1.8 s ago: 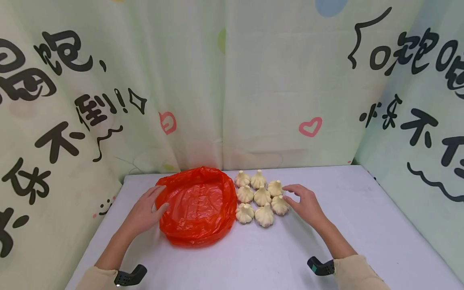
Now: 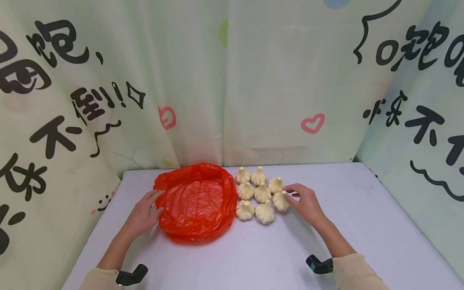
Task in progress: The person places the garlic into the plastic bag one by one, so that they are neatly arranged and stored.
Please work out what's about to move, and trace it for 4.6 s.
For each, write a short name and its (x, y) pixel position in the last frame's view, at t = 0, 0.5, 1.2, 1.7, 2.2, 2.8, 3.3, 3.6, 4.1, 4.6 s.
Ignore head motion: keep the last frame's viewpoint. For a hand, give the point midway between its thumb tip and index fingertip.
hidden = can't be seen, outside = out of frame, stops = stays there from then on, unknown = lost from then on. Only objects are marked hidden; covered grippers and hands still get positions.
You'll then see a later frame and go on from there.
white garlic bulb: (281, 202) (280, 197) (270, 190) (254, 185) (237, 185) (225, 190) (218, 194) (215, 197) (214, 202) (213, 205)
right hand: (289, 192) (288, 188) (280, 180) (263, 175) (246, 175) (232, 179) (225, 186) (223, 188) (220, 193) (220, 197)

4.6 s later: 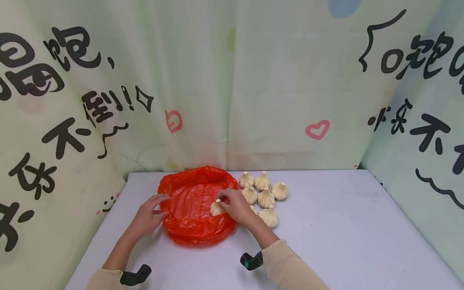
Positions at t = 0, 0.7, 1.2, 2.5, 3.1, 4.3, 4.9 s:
right hand: (224, 200) (229, 195) (243, 188) (273, 192) (277, 199) (276, 208) (277, 204)

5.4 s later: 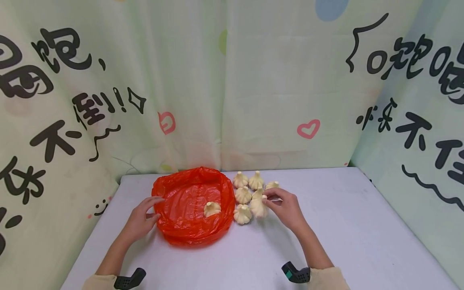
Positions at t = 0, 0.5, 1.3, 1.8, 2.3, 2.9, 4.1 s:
white garlic bulb: (259, 206) (255, 203) (246, 201) (241, 198) (236, 196) (230, 194) (218, 191)
right hand: (268, 197) (264, 193) (255, 191) (250, 189) (244, 186) (237, 185) (227, 182)

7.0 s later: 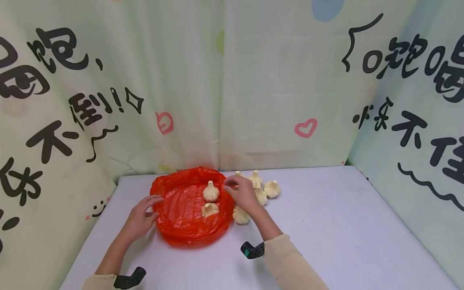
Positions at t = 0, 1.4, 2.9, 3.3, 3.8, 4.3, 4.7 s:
white garlic bulb: (241, 215) (241, 215) (239, 211) (238, 205) (233, 198) (226, 193) (222, 190)
right hand: (230, 184) (247, 202) (246, 202) (244, 197) (239, 189) (233, 184) (229, 180)

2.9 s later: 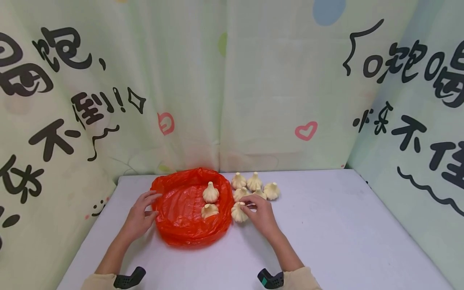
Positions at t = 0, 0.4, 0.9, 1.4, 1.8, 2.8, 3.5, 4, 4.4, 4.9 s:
white garlic bulb: (239, 212) (238, 206) (233, 199) (226, 194) (222, 191) (213, 184) (207, 181) (203, 181) (200, 181) (196, 181)
right hand: (246, 203) (244, 198) (239, 190) (233, 185) (229, 181) (220, 175) (215, 173) (211, 172) (208, 172) (205, 172)

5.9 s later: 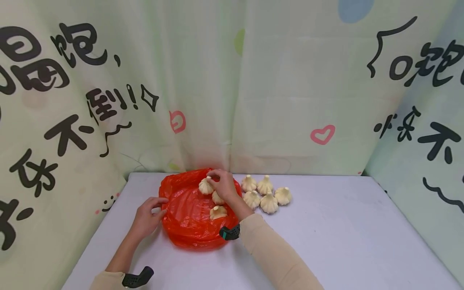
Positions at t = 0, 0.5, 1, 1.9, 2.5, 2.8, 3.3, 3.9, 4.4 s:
right hand: (214, 176) (213, 178) (215, 178) (223, 176) (235, 174) (243, 174) (254, 175) (280, 177) (290, 183)

